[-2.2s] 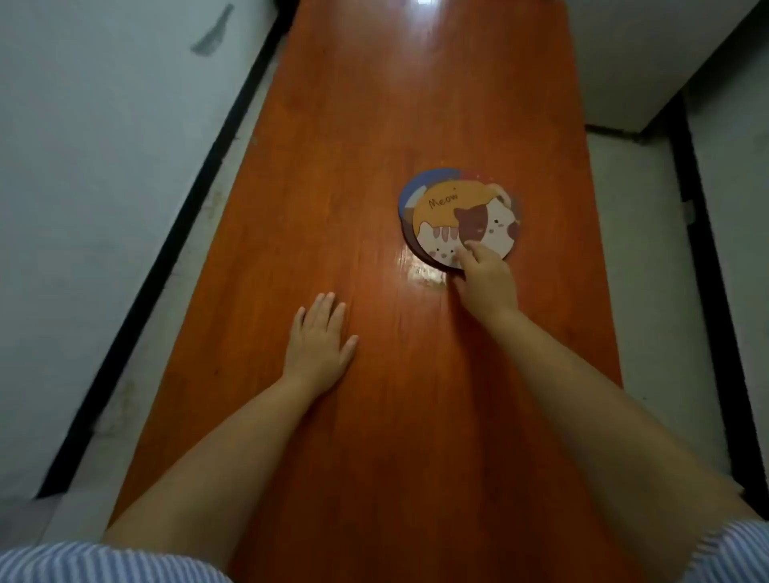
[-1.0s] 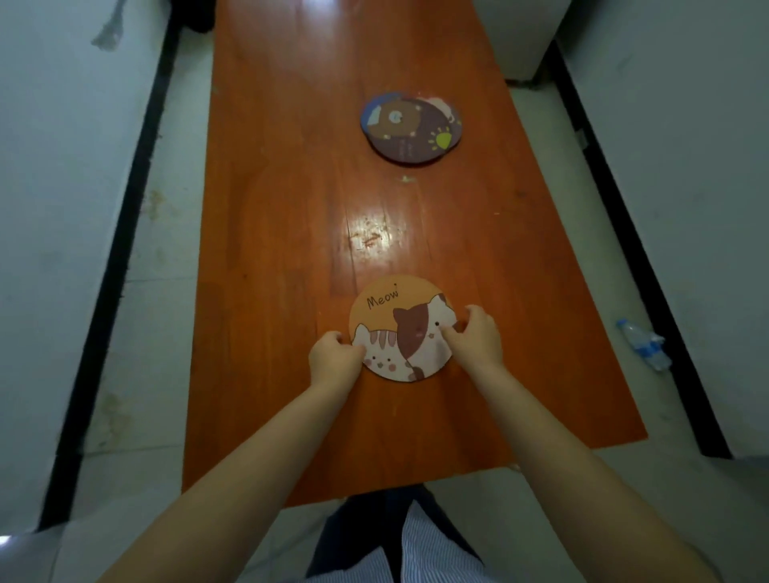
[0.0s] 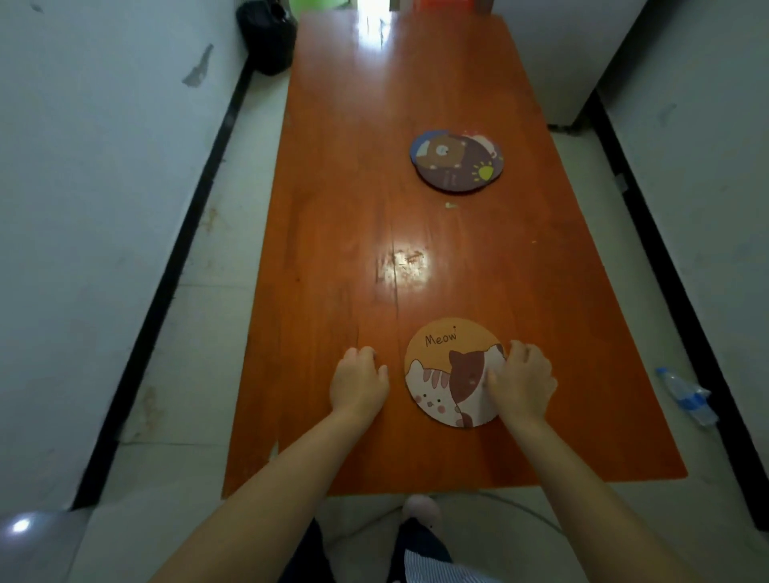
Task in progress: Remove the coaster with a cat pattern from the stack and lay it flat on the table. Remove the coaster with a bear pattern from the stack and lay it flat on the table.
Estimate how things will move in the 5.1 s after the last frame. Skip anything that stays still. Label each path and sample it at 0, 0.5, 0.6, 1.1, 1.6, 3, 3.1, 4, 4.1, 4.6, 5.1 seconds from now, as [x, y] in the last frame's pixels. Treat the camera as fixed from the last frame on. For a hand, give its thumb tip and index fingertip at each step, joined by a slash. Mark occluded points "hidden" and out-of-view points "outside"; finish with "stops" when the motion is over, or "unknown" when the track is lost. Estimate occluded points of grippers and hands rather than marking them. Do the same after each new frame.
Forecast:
brown bear and sun coaster: [454, 163] [454, 163] [454, 163] [454, 163] [454, 163] [338, 243] [337, 245] [325, 236] [325, 237] [329, 230] [329, 230]
left hand: [382, 359]/[372, 350] [199, 289]/[206, 280] [200, 273]/[209, 265] [279, 179]/[287, 178] [344, 136]/[361, 128] [318, 218]/[339, 214] [319, 219]/[342, 215] [320, 205]/[337, 203] [322, 205]/[336, 202] [320, 150]/[326, 151] [361, 79]/[370, 81]
right hand: [490, 366]/[513, 345] [285, 296]/[311, 276] [280, 290]/[308, 272] [341, 209]/[353, 216] [407, 167]/[430, 163] [312, 269]/[321, 271] [311, 275]/[320, 281] [337, 270]/[341, 281] [337, 271]/[340, 282] [348, 211]/[360, 220] [401, 122]/[399, 134]

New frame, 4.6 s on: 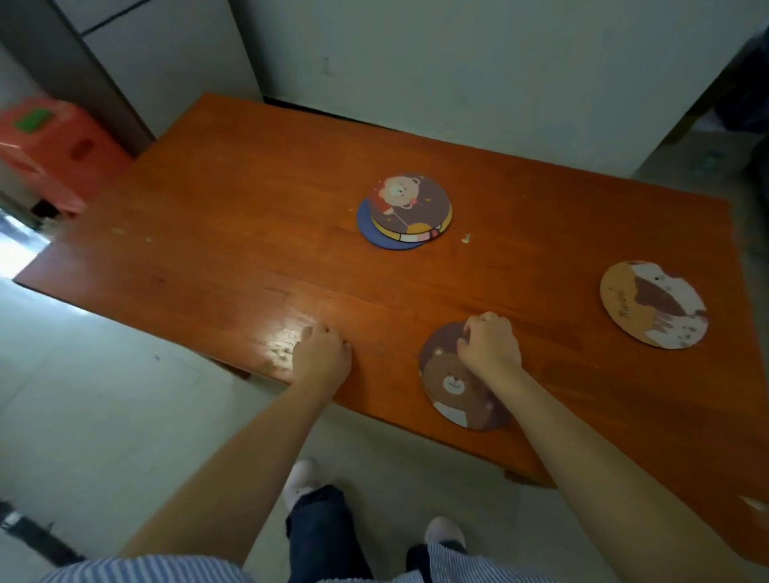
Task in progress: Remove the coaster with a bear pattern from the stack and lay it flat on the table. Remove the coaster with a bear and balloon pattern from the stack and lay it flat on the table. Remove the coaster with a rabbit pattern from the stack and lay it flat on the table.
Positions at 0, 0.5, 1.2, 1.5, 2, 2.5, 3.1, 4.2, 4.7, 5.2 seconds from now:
bear and balloon coaster: [410, 204] [410, 204] [406, 201] [378, 176] [250, 279] [243, 281] [243, 292] hidden hidden [244, 293]
left hand: [344, 337]/[334, 334] [231, 252]/[230, 246] [235, 245]/[239, 229] [238, 248]/[240, 231] [219, 283]/[218, 285] [218, 282]/[196, 279] [209, 283]/[204, 283] outside [77, 36]/[89, 40] [252, 78]/[264, 85]
right hand: [461, 334]/[467, 327] [349, 236]/[357, 246] [381, 205]/[392, 196] [372, 192]/[378, 191] [270, 314]/[287, 307] [293, 290]/[292, 301] [292, 301]/[302, 299] [15, 112]/[30, 112] [118, 46]/[133, 48] [255, 91]/[269, 98]

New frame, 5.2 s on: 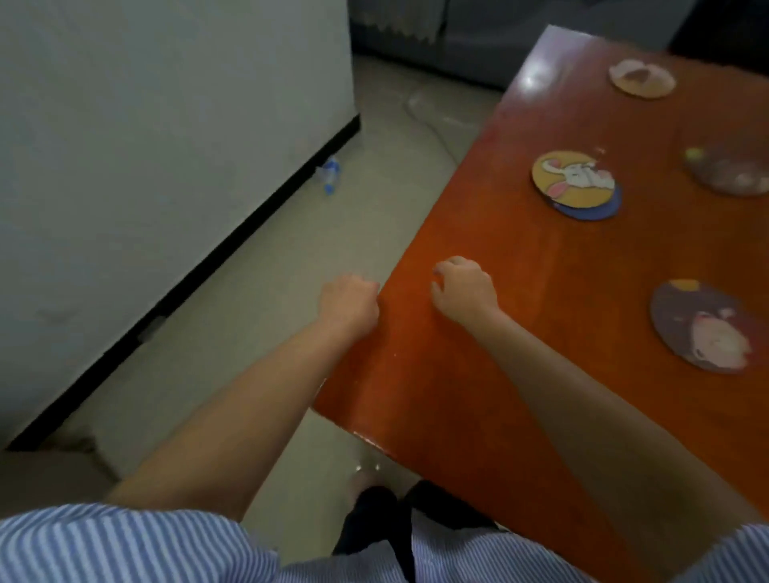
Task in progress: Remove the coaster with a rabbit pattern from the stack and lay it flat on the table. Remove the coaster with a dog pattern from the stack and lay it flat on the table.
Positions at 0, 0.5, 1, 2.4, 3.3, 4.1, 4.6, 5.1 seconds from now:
yellow rabbit coaster: [573, 179] [573, 179] [574, 173] [535, 406] [545, 414] stops
blue dog coaster: [597, 209] [597, 209] [597, 209] [597, 209] [597, 209] [597, 209] [573, 207] [529, 174]
left hand: [369, 295]/[368, 288] [477, 237]/[473, 216] [472, 238]/[468, 221] [495, 364]/[489, 357] [403, 264]/[410, 267] [481, 168]/[489, 174] [529, 151]/[557, 147] [528, 151]/[543, 158]
right hand: [435, 277]/[435, 269] [543, 204]/[555, 199] [563, 188]/[558, 185] [582, 427]/[584, 438] [471, 283]/[482, 281] [525, 234]/[524, 249] [583, 209]/[614, 226] [496, 180]/[494, 173]

